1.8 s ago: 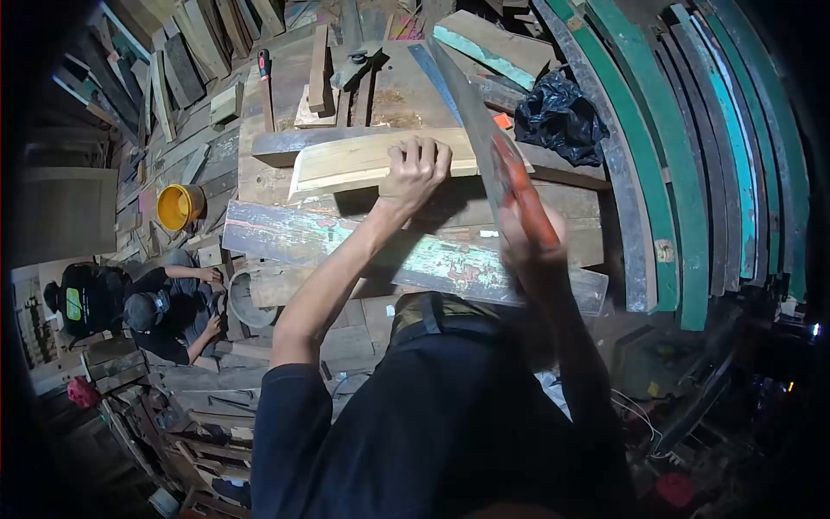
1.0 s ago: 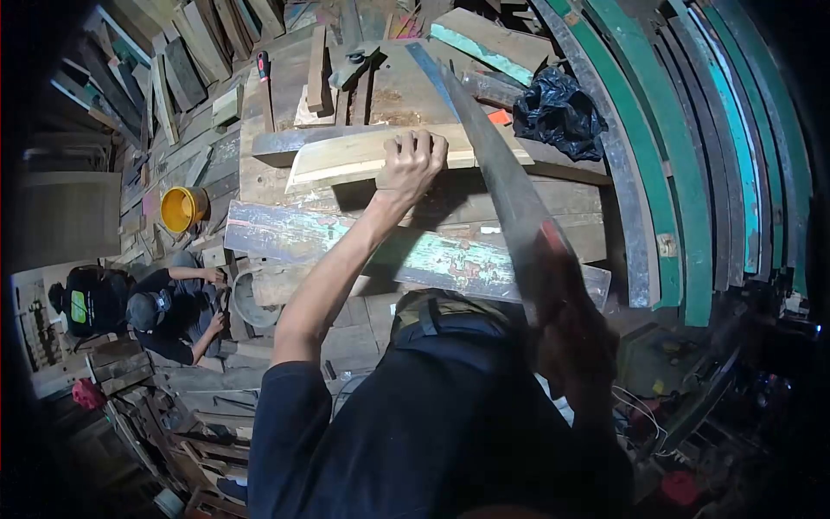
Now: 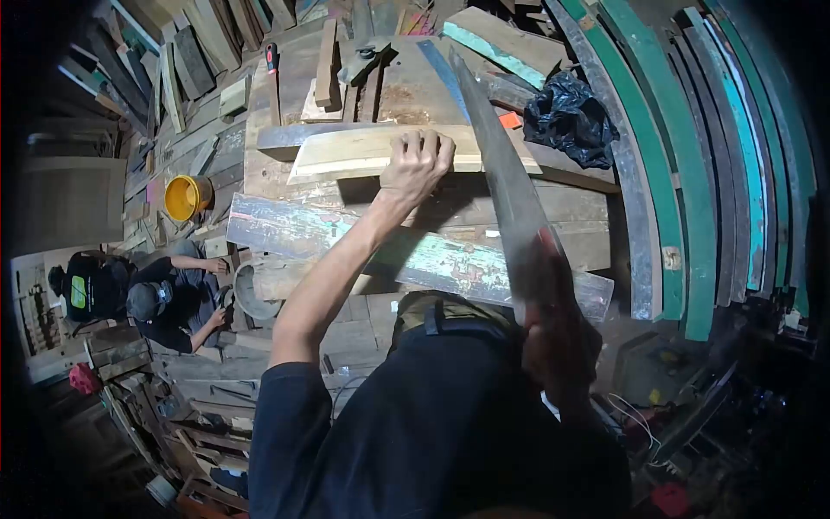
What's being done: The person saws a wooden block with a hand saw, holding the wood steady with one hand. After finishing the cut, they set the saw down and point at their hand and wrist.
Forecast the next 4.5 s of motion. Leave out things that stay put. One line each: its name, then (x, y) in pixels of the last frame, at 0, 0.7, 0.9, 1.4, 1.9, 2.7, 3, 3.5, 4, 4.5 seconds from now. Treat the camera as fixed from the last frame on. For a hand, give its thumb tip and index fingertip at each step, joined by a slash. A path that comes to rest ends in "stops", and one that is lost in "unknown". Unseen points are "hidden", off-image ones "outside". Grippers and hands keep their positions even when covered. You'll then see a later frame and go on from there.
hand saw with red handle: (519, 210) (506, 168) (511, 179) (519, 190) (518, 172) (580, 255) (600, 239) (551, 238) stops
left hand: (432, 151)/(432, 142) (432, 152)/(434, 141) (432, 146)/(432, 135) (431, 144)/(436, 129) (434, 150)/(436, 139) (439, 146)/(440, 133) (438, 152)/(441, 141) (433, 175)/(436, 153) stops
right hand: (530, 289)/(540, 273) (513, 238)/(516, 230) (515, 264)/(519, 251) (523, 284)/(528, 262) (519, 253)/(519, 227) (581, 343)/(584, 335) (586, 350)/(588, 345) (584, 343)/(585, 342) (578, 350)/(578, 353) (578, 354)/(577, 360)

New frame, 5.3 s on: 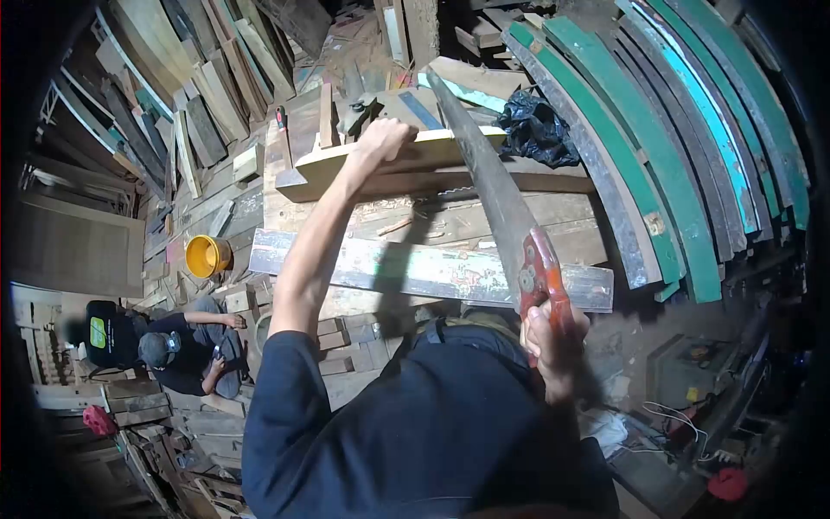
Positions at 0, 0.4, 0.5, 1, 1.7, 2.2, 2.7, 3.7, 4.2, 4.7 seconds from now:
hand saw with red handle: (502, 202) (493, 204) (485, 204) (491, 197) (486, 194) (489, 198) (488, 182) (487, 193) (488, 173) (486, 162)
left hand: (397, 141)/(399, 139) (418, 161)/(398, 136) (415, 157)/(401, 135) (396, 140)/(408, 136) (399, 142)/(406, 138) (400, 141)/(402, 141) (396, 145)/(397, 143) (410, 156)/(414, 146) stops
right hand: (530, 310)/(535, 325) (517, 310)/(522, 322) (511, 306)/(513, 318) (514, 315)/(509, 303) (506, 305)/(507, 296) (506, 314)/(511, 306) (516, 246)/(523, 254) (538, 273)/(546, 279) (526, 259)/(529, 252) (527, 244)/(532, 221)

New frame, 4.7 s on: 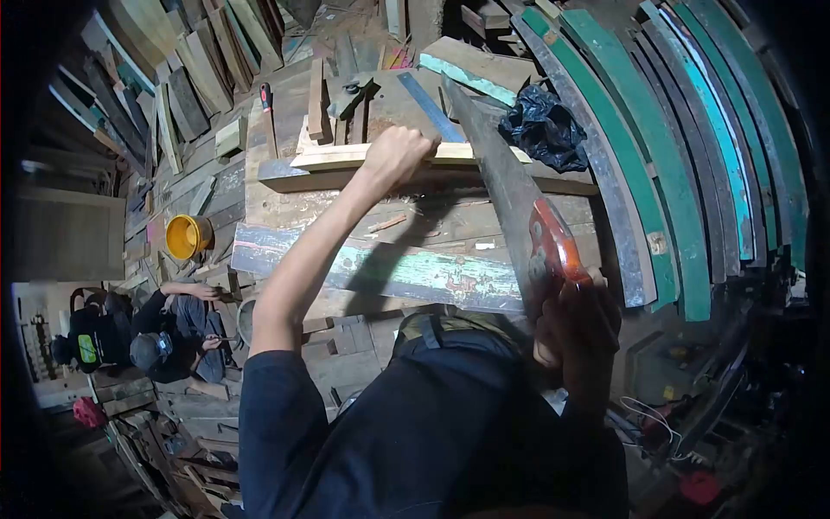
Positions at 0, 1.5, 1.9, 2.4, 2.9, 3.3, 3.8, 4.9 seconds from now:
hand saw with red handle: (512, 192) (486, 188) (487, 179) (489, 174) (493, 196) (477, 206) (473, 159) (477, 160)
pale wooden block: (410, 154) (409, 179) (410, 180) (413, 179) (412, 160) stops
left hand: (409, 152)/(422, 143) (420, 187)/(424, 168) (422, 187)/(426, 167) (426, 186)/(430, 168) (423, 186)/(425, 142) (431, 188)/(422, 127) stops
right hand: (548, 292)/(557, 268) (495, 277)/(500, 268) (495, 265)/(502, 257) (493, 272)/(497, 263) (502, 290)/(507, 290) (477, 299)/(487, 302) (472, 257)/(479, 259) (486, 256)/(487, 251)

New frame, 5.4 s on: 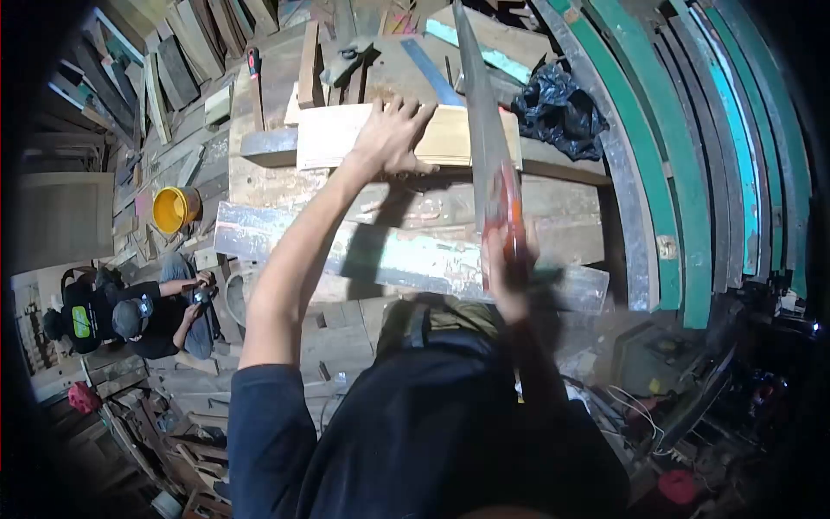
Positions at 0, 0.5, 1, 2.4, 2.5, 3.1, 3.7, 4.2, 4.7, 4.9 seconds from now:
hand saw with red handle: (489, 139) (491, 137) (491, 136) (490, 136) (493, 151) (495, 189) (493, 182) (493, 166) stops
right hand: (495, 241)/(499, 237) (495, 232)/(499, 226) (487, 230)/(491, 225) (494, 236)/(499, 225) (495, 245)/(500, 236) (493, 259)/(496, 253) (492, 275)/(495, 270) (496, 262)/(501, 255) (485, 253)/(494, 239) (484, 270)/(489, 254)

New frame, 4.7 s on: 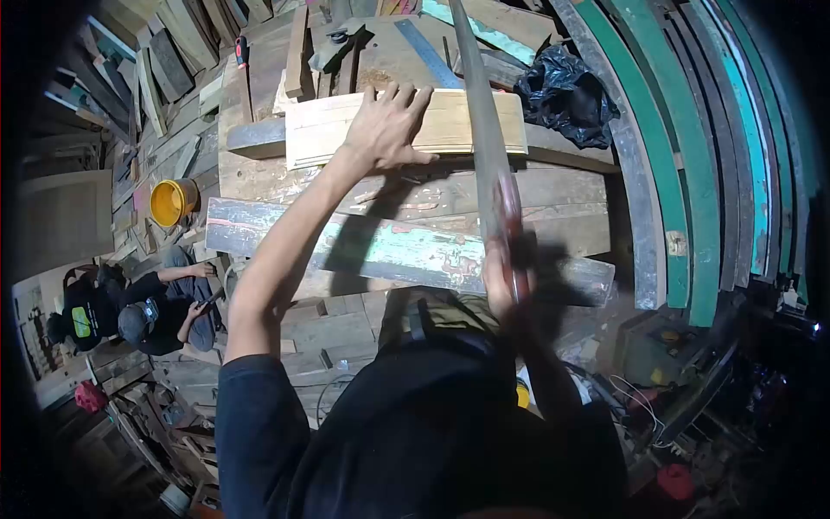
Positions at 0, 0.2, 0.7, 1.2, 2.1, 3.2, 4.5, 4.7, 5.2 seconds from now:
hand saw with red handle: (490, 145) (493, 149) (500, 170) (500, 183) (496, 186) (533, 173) (539, 224) (550, 206) (523, 183)
right hand: (486, 248)/(496, 232) (485, 264)/(490, 247) (496, 277)/(498, 268) (495, 286)/(497, 275) (497, 273)/(504, 253) (523, 286)/(534, 279) (525, 308)/(528, 311) (548, 295)/(546, 293) (526, 273)/(525, 282)

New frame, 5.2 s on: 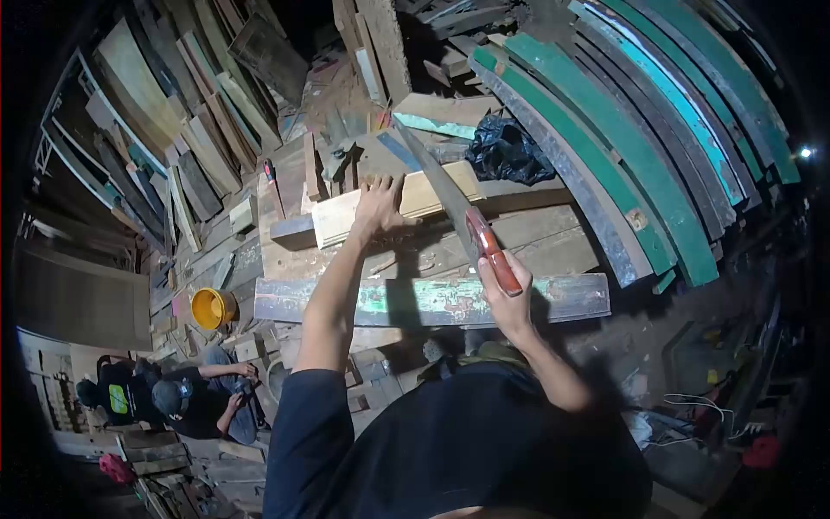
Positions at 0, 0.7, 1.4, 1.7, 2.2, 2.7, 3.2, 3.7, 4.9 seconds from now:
hand saw with red handle: (456, 204) (460, 200) (467, 237) (480, 226) (463, 232) (456, 231) (454, 222) (461, 236) (465, 230)
right hand: (481, 264)/(485, 272) (484, 265)/(492, 268) (489, 306)/(493, 293) (512, 293)/(515, 290) (492, 299)/(497, 312) (479, 324)/(480, 311) (467, 298)/(472, 289) (492, 317)/(498, 318) (490, 314)/(492, 309)

